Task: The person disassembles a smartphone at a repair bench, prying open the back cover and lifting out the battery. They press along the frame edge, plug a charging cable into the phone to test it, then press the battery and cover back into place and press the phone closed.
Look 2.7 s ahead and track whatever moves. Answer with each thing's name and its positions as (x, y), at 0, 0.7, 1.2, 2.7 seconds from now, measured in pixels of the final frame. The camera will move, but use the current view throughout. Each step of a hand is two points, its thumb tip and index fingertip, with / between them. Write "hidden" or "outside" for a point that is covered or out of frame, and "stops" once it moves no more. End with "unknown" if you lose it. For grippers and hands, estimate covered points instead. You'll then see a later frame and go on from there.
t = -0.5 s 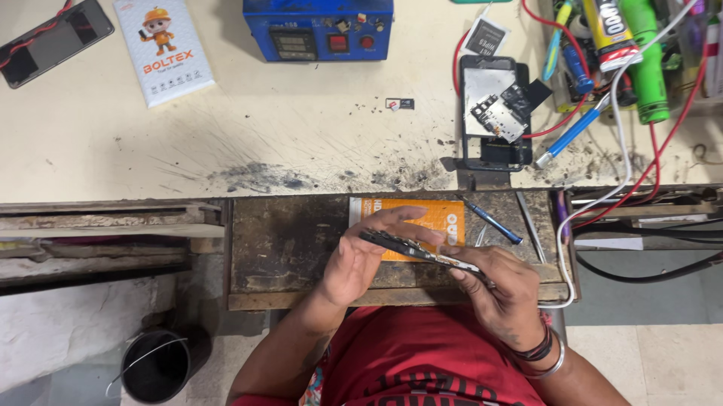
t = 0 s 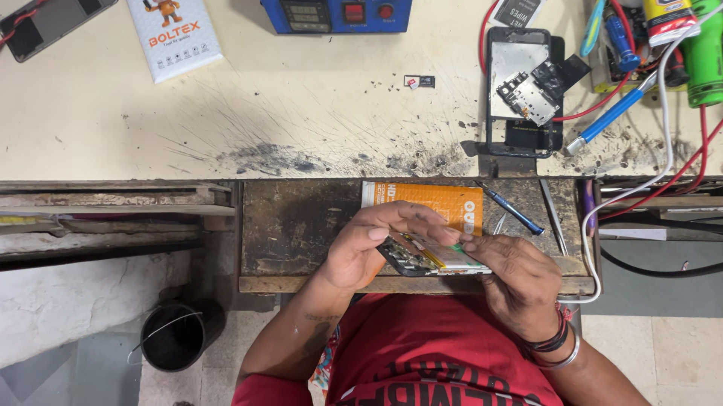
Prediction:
opened black smartphone: (438, 255) (450, 290) (465, 302) (447, 233)
left hand: (382, 231)/(438, 220) (414, 265)/(456, 272) (434, 288)/(467, 293) (420, 246)/(394, 203)
right hand: (485, 264)/(472, 247) (483, 270)/(480, 262) (481, 292)/(486, 268) (472, 267)/(471, 246)

